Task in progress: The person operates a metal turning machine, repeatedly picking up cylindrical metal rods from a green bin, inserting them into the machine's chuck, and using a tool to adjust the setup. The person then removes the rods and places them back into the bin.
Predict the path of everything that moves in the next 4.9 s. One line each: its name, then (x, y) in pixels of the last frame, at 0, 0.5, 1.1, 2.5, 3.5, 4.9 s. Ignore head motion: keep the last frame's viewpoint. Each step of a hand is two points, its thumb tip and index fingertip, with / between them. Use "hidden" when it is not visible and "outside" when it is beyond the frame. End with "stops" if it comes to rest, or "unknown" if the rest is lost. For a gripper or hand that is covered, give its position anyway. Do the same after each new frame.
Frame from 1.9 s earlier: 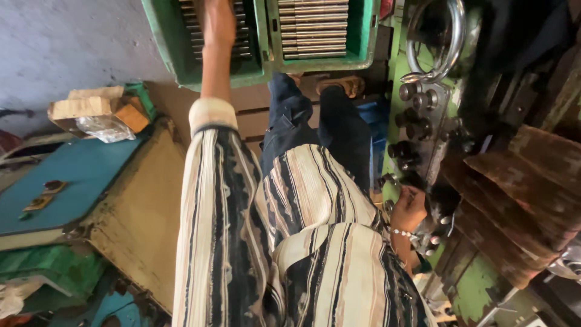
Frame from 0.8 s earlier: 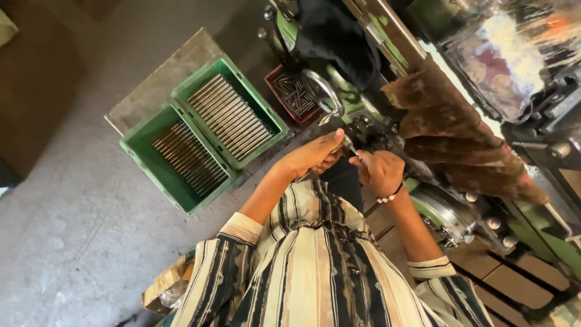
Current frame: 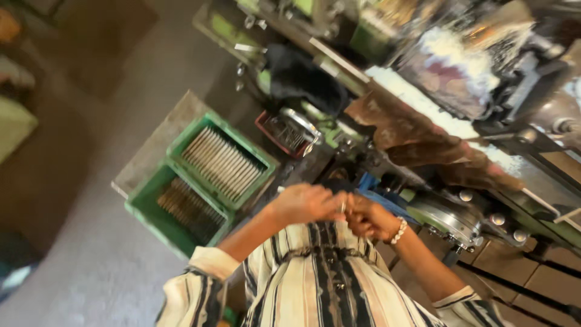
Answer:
steel rod 1: (304, 197) (320, 192) (340, 210) (461, 158) (461, 74) (464, 60)
steel rod 2: hidden hidden hidden (511, 32) (511, 32) (505, 48)
ring-shaped metal drive dog 1: (343, 206) (354, 217) (356, 179) (502, 115) hidden (447, 42)
ring-shaped metal drive dog 2: hidden hidden hidden (483, 21) (483, 21) (477, 35)
small T-handle key wrench: hidden hidden (377, 187) (541, 131) hidden hidden
left hand: (340, 219)/(342, 195) (349, 228)/(356, 205) (356, 178)/(351, 185) (496, 124)/(485, 138) (463, 49)/(460, 50) (455, 49)/(450, 50)
right hand: (350, 202)/(352, 209) (357, 203)/(363, 219) (376, 193)/(383, 185) (540, 137)/(559, 144) outside outside

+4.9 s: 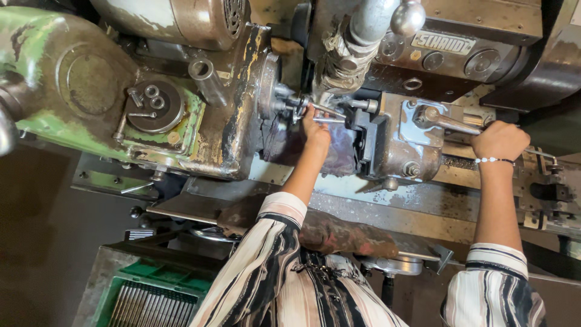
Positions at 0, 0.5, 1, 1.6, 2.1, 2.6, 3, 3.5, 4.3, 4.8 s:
steel rod 1: (325, 109) (321, 101) (320, 95) (321, 96) (323, 101) (323, 101) (323, 101) hidden hidden hidden
steel rod 2: (324, 120) (320, 112) (320, 105) (320, 106) (265, 136) (152, 297) (166, 322) outside outside outside
ring-shaped metal drive dog 2: (296, 115) (291, 111) (290, 113) (290, 113) (266, 127) (152, 295) (164, 324) outside outside outside
small T-handle key wrench: hidden hidden hidden (500, 116) hidden hidden hidden (233, 279) hidden hidden
tailstock lever with black knob: (460, 126) (459, 128) (454, 129) (459, 126) (467, 143) stops
left hand: (311, 104)/(308, 104) (304, 96)/(304, 98) (301, 93)/(304, 94) (300, 94)/(302, 95) (278, 131)/(273, 124) (183, 262)/(176, 269) (218, 267)/(212, 275) (217, 291)/(204, 299) (200, 302)/(199, 306) (206, 298)/(202, 298)
right hand: (473, 138)/(493, 138) (473, 139)/(493, 139) (473, 150)/(482, 153) (477, 138)/(499, 134) (431, 251)/(441, 248) (338, 239)/(344, 236) (243, 255)/(237, 264) (240, 270)/(235, 281) (216, 291)/(222, 308) (236, 284)/(240, 281)

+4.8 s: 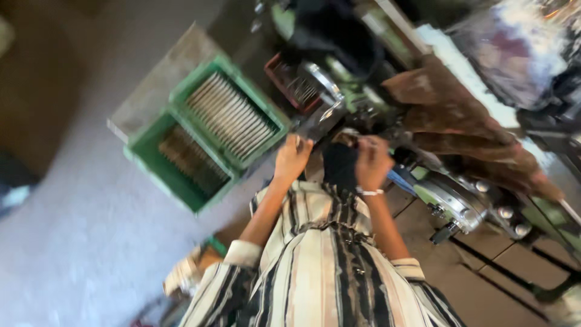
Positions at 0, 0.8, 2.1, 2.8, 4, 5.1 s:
steel rod 3: hidden hidden hidden (338, 160) (344, 200) (438, 178)
ring-shaped metal drive dog 2: (350, 137) (374, 206) (366, 218) (346, 150) (371, 226) (482, 151)
small T-handle key wrench: hidden (387, 212) hidden (365, 160) hidden (512, 170)
left hand: (306, 141)/(298, 140) (270, 149)/(252, 138) unknown
right hand: (363, 141)/(366, 141) (386, 208)/(388, 209) (382, 222)/(384, 221) (366, 160)/(369, 158) (366, 222)/(367, 229) (501, 178)/(523, 172)

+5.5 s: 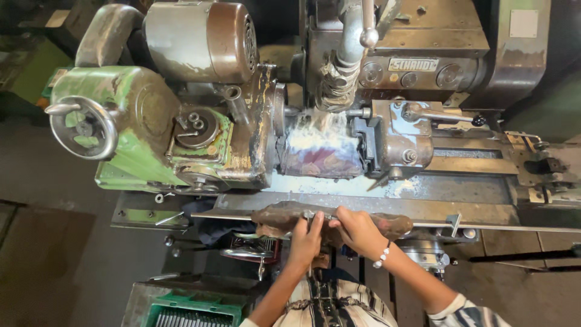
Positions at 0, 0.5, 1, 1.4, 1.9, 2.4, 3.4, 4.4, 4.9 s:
steel rod 1: hidden (321, 114) (321, 114) (321, 114) (325, 116) (325, 132) (322, 123) stops
steel rod 3: (308, 245) (310, 197) (325, 165) (334, 133) (331, 138) (328, 122) (325, 114) stops
ring-shaped metal drive dog 1: hidden (301, 115) (301, 115) (301, 115) (309, 120) (303, 131) (298, 126) stops
ring-shaped metal drive dog 2: (309, 214) (305, 169) (331, 135) (323, 127) (317, 121) (312, 117) (307, 112) stops
small T-handle key wrench: (330, 218) (334, 186) (385, 155) hidden hidden hidden hidden hidden hidden
tailstock lever with black knob: (445, 115) (445, 115) (445, 115) (437, 123) (434, 121) (436, 119) (437, 119) (432, 119) (440, 110)
left hand: (318, 213)/(319, 223) (320, 186)/(317, 200) (339, 152)/(336, 161) (322, 123)/(322, 124) (320, 119)/(320, 119) (312, 124)/(311, 124) (307, 117)/(308, 118) (304, 116)/(307, 114) (302, 122)/(305, 119)
right hand: (331, 222)/(339, 216) (328, 184)/(344, 186) (384, 152)/(388, 164) (443, 131)/(464, 124) (456, 129)/(464, 131) (456, 126)/(467, 125) (455, 127)/(467, 125) (454, 132)/(462, 134) (455, 123)/(477, 115)

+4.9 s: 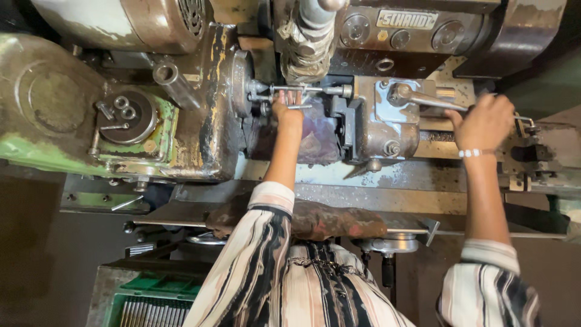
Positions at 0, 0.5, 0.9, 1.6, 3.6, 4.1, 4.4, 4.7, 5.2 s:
steel rod 1: (293, 107) (289, 132) (196, 253) outside hidden hidden hidden hidden hidden
steel rod 4: hidden hidden hidden hidden hidden hidden hidden outside (218, 309)
ring-shaped metal drive dog 1: (265, 108) (266, 115) (201, 236) (183, 309) (251, 321) outside outside outside outside
small T-handle key wrench: hidden hidden hidden hidden (288, 295) (291, 305) (293, 305) (282, 307) (231, 302)
tailstock lever with black knob: (439, 103) (439, 126) stops
left hand: (273, 95)/(277, 91) (283, 104)/(280, 106) (225, 223)/(214, 215) (211, 280)/(199, 290) outside unknown
right hand: (456, 115)/(484, 109) (400, 231)/(401, 233) (352, 235)/(352, 233) (231, 259)/(230, 274) (285, 294)/(286, 292) (288, 306)/(290, 303) (290, 306)/(291, 302) (280, 308)/(278, 304) (226, 303)/(231, 295)

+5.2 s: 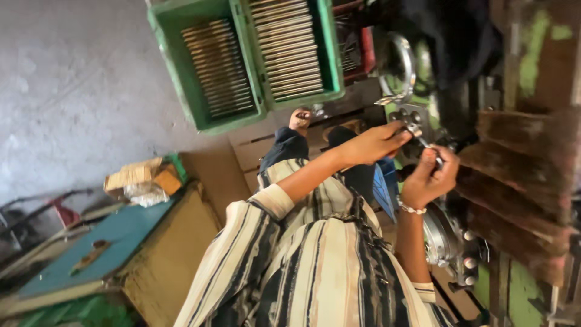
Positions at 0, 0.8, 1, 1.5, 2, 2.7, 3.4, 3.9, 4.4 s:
steel rod 4: (399, 134) (404, 155) (405, 160) (409, 176) (455, 180) (480, 190) outside outside outside
ring-shaped metal drive dog 1: (413, 130) (444, 155) (457, 156) (426, 192) (471, 190) (550, 187) outside outside outside
small T-handle key wrench: (430, 151) (449, 175) (462, 181) hidden hidden (565, 226) outside outside outside
left hand: (413, 133)/(414, 136) (448, 146)/(446, 158) (456, 154)/(463, 159) (429, 213)/(447, 188) (435, 237)/(468, 225) (540, 166)/(527, 181) outside outside outside
right hand: (431, 147)/(434, 147) (444, 173)/(454, 176) (461, 179)/(471, 181) (426, 181)/(409, 197) (426, 204)/(421, 212) (553, 230)/(576, 232) outside outside outside

